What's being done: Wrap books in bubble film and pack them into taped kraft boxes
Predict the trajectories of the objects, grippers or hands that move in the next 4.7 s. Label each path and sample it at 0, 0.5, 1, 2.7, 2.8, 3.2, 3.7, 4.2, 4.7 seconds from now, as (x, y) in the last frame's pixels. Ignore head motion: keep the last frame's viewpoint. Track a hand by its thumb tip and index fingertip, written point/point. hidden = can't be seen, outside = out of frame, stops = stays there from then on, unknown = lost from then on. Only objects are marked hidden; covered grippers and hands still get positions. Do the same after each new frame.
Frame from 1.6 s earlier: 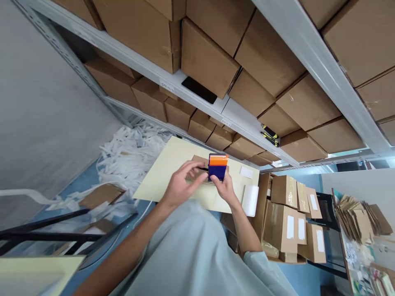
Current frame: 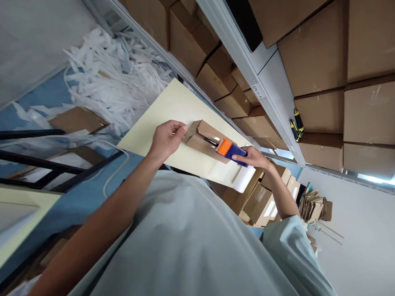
blue and orange tape dispenser: (231, 151) (222, 145) (222, 145) (222, 148) (222, 147) (225, 150) (249, 168) (242, 165) (241, 164)
left hand: (188, 126)/(185, 128) (182, 126)/(179, 129) (187, 123)/(182, 129) (190, 130)/(187, 128) (194, 130)/(192, 129) (198, 132)/(198, 131) (196, 132)/(195, 128) (197, 132)/(196, 130) (201, 134)/(198, 133)
right hand: (231, 158)/(239, 161) (222, 149)/(229, 153) (223, 149)/(230, 153) (219, 152)/(228, 156) (219, 152)/(228, 156) (221, 153)/(228, 155) (249, 170)/(251, 169) (237, 168)/(240, 168) (236, 166)/(237, 165)

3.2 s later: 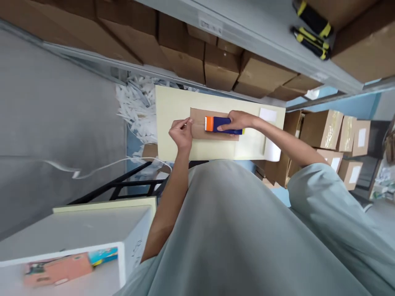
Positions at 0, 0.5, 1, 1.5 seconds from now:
blue and orange tape dispenser: (222, 125) (265, 132) (257, 132) (255, 131)
right hand: (218, 130)/(230, 129) (263, 135)/(269, 132) (252, 138)/(258, 135) (250, 136)/(252, 134)

